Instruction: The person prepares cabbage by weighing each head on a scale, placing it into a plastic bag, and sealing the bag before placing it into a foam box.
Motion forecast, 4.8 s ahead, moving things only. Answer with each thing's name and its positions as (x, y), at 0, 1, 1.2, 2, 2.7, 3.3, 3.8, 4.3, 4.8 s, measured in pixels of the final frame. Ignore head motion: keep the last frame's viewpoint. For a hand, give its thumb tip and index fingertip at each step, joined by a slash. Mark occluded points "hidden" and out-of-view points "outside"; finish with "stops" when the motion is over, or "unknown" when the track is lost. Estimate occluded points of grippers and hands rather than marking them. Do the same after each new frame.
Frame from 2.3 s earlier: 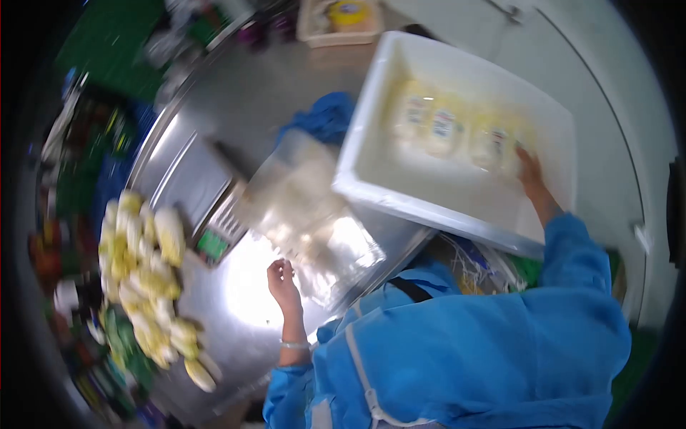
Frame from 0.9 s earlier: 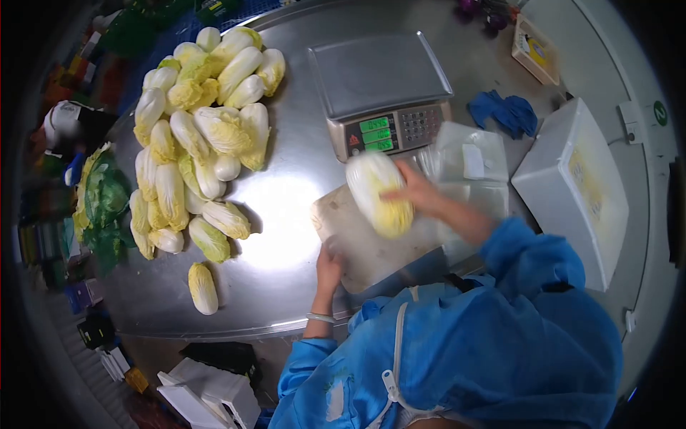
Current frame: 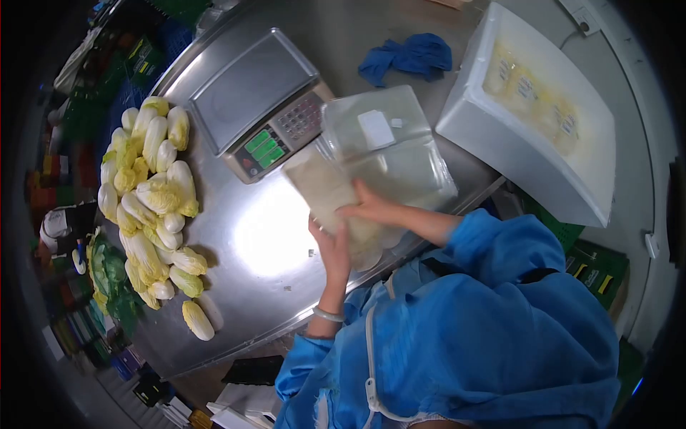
pale yellow napa cabbage: (356, 223) (438, 233) (408, 239) (319, 275) (311, 275) (353, 278) (354, 278) (353, 279) (350, 271)
translucent plastic wrapping sheet: (334, 204) (419, 206) (397, 214) (355, 233) (380, 120) (380, 108) stops
clear labeled plastic bag: (386, 148) (394, 155) (380, 156) (323, 260) (321, 251) (363, 271) stops
left hand: (341, 222)/(318, 210) (449, 214)/(455, 202) (385, 205)/(380, 193) (311, 295)/(321, 300) (276, 296)/(295, 296) (366, 334)/(372, 327) (364, 336)/(368, 331) (364, 336)/(365, 326) (362, 339)/(341, 325)
right hand: (337, 212)/(347, 186) (444, 197)/(430, 188) (411, 201)/(399, 194) (334, 318)/(332, 306) (338, 238)/(335, 230) (387, 341)/(378, 338) (376, 345)/(371, 341) (377, 345)/(377, 341) (491, 284)/(490, 280)

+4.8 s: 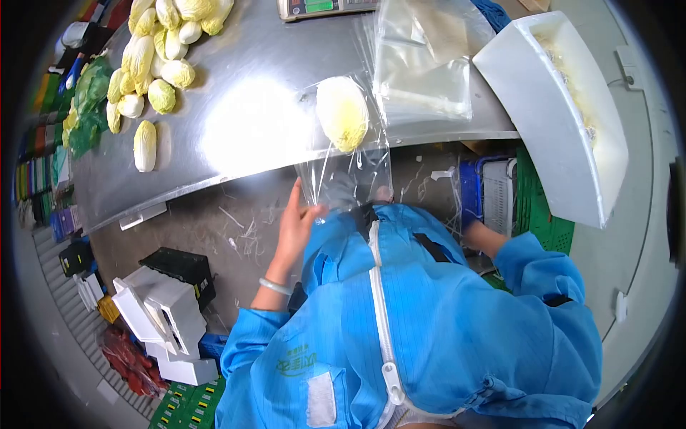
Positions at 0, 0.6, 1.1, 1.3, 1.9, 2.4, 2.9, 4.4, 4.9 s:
pale yellow napa cabbage: (342, 114) (349, 106) (347, 99) (355, 85) (535, 21) (644, 141) (623, 142) (620, 98) hidden
clear labeled plastic bag: (344, 139) (348, 115) (345, 104) (352, 90) (532, 13) (641, 138) (625, 142) (620, 98) hidden
bagged napa cabbage: (582, 151) (582, 151) (582, 151) (582, 151) (582, 151) (582, 151) (576, 140) (580, 127) (580, 127)
left hand: (312, 204)/(296, 180) (299, 163)/(306, 164) (310, 150)/(303, 137) (320, 139)/(325, 116) (429, 23)/(432, 28) (579, 63)/(577, 60) (587, 162)/(587, 161) (376, 36)/(375, 44) (208, 111)/(187, 104)
right hand: (464, 242)/(464, 239) (393, 137)/(397, 145) (381, 142)/(378, 120) (350, 147)/(335, 129) (492, 47)/(485, 36) (634, 147)/(648, 157) (607, 151)/(624, 154) (547, 57)/(559, 36) (403, 51)/(406, 48)

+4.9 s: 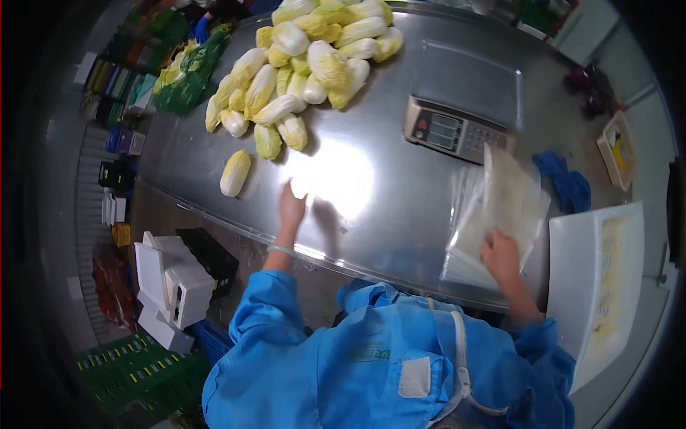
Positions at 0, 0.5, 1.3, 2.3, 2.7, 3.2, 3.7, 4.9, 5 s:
small slender napa cabbage: (235, 173) (234, 169) (455, 75) (484, 160) (462, 227) (446, 247) (512, 315) (505, 330) (501, 330)
large leafy napa cabbage: (327, 64) (327, 64) (327, 58) (452, 78) (459, 85) stops
translucent plastic wrapping sheet: (511, 204) (441, 220) (446, 228) (446, 228) (446, 228) (446, 231) (506, 311) (494, 325) (492, 326)
clear labeled plastic bag: hidden hidden hidden (506, 220) (506, 220) (506, 220) (494, 217) (478, 238) (482, 247)
left hand: (308, 193)/(292, 176) (239, 184)/(225, 170) (343, 62)/(310, 53) (460, 82)/(442, 56) (420, 133)/(413, 128) (439, 221)/(442, 220) (498, 260)/(505, 253) (499, 267)/(504, 267) (510, 263)/(514, 262)
right hand: (485, 243)/(489, 238) (372, 231)/(377, 212) (445, 83)/(465, 56) (483, 159)/(495, 149) (448, 236)/(481, 223) (458, 226)/(465, 225) (529, 311)/(522, 298) (517, 333)/(505, 318) (512, 325)/(500, 316)

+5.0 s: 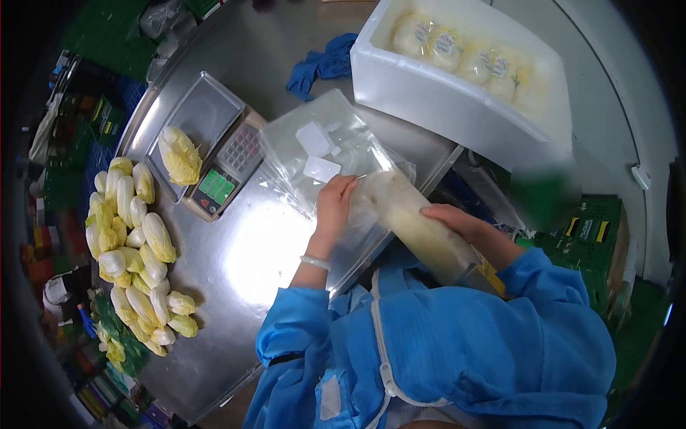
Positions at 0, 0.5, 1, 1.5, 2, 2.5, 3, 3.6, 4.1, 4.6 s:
small slender napa cabbage: (426, 230) (366, 233) (304, 271) (277, 278) (271, 282) (319, 286) (323, 287) (321, 289) (329, 284) (322, 286)
translucent plastic wrapping sheet: (423, 227) (360, 218) (329, 256) (357, 112) (322, 121) (317, 118) stops
clear labeled plastic bag: (343, 193) (350, 172) (307, 265) (292, 271) (281, 278) (342, 292) (346, 289) (345, 298) (334, 288) (325, 287)
left hand: (355, 186)/(358, 181) (322, 201)/(294, 180) (299, 295)/(317, 298) (261, 307)/(276, 314) (243, 317)/(266, 319) (345, 335)/(357, 328) (359, 333)/(363, 323) (346, 342)/(329, 340) (309, 318)/(321, 325) (324, 307)/(316, 309)
right hand: (426, 215)/(414, 218) (368, 206)/(358, 200) (309, 274)/(312, 250) (367, 276)/(361, 272) (296, 258)/(287, 254) (380, 300)/(372, 298) (379, 347)/(377, 344) (419, 261)/(400, 260) (354, 255)/(367, 259) (349, 312)/(330, 310)

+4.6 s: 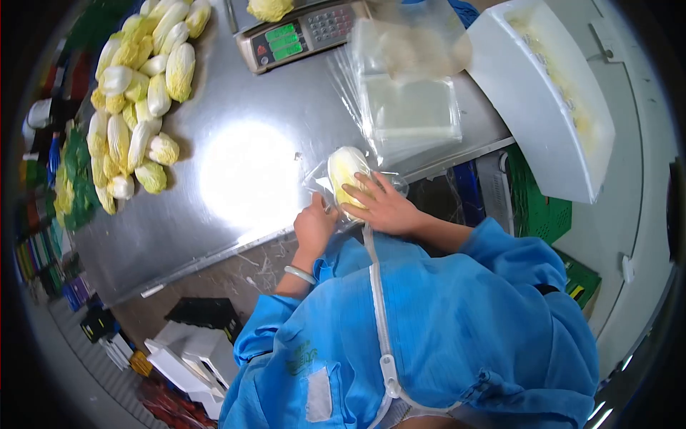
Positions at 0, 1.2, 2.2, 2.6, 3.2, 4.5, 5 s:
small slender napa cabbage: (350, 180) (520, 51) hidden hidden hidden (533, 42) (533, 42)
large leafy napa cabbage: (270, 8) (270, 8) outside (308, 102) (322, 135) (452, 168) (422, 148)
translucent plastic wrapping sheet: (413, 43) (413, 43) (306, 128) (302, 142) (309, 138) (440, 174) (405, 140)
clear labeled plastic bag: (349, 184) (517, 50) hidden hidden hidden (533, 42) (533, 42)
left hand: (331, 209)/(322, 208) (392, 54)/(361, 48) (271, 169)/(274, 166) (266, 159)/(265, 148) (276, 143)/(292, 134) (456, 103)/(457, 98) (423, 139)/(423, 152)
right hand: (367, 221)/(350, 208) (524, 48)/(515, 49) outside (293, 101)/(306, 74) (319, 109)/(324, 110) (472, 133)/(453, 135) (451, 104)/(432, 110)

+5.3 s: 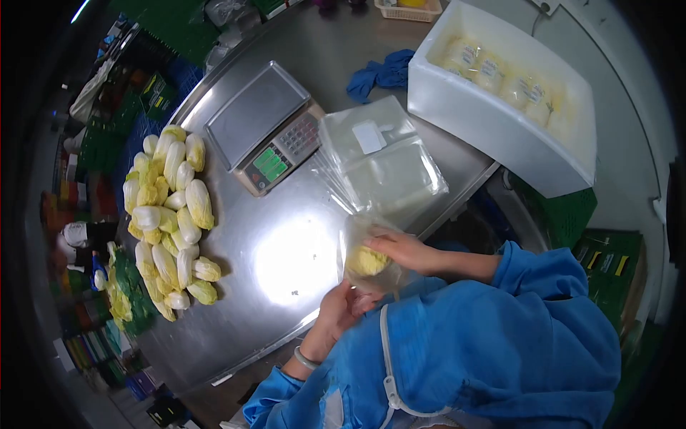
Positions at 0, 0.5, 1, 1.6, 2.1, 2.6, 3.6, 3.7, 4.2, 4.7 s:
large leafy napa cabbage: (368, 258) (343, 261) (319, 262) (354, 266) (357, 283) (354, 277) (351, 277) (351, 275) (362, 268) (357, 260)
translucent plastic wrapping sheet: (375, 255) (358, 190) (358, 123) (367, 128) stops
clear labeled plastic bag: (364, 255) (320, 262) (328, 263) (370, 276) (372, 286) (371, 282) (365, 282) (363, 280) (366, 269) (361, 264)
left hand: (349, 276)/(368, 278) (306, 273)/(318, 284) (300, 272)/(310, 285) (365, 318)/(373, 319) (366, 328)/(376, 325) (369, 328)/(375, 326) (369, 327)/(362, 324) (371, 328)/(365, 327) (347, 290)/(353, 301) (351, 287)/(339, 284)
right hand: (369, 243)/(365, 236) (333, 258)/(330, 254) (344, 240)/(341, 228) (424, 276)/(423, 271) (422, 299)/(415, 290) (387, 343)/(384, 339) (408, 297)/(391, 303) (408, 292)/(396, 294) (386, 261)/(392, 258) (372, 289)/(354, 285)

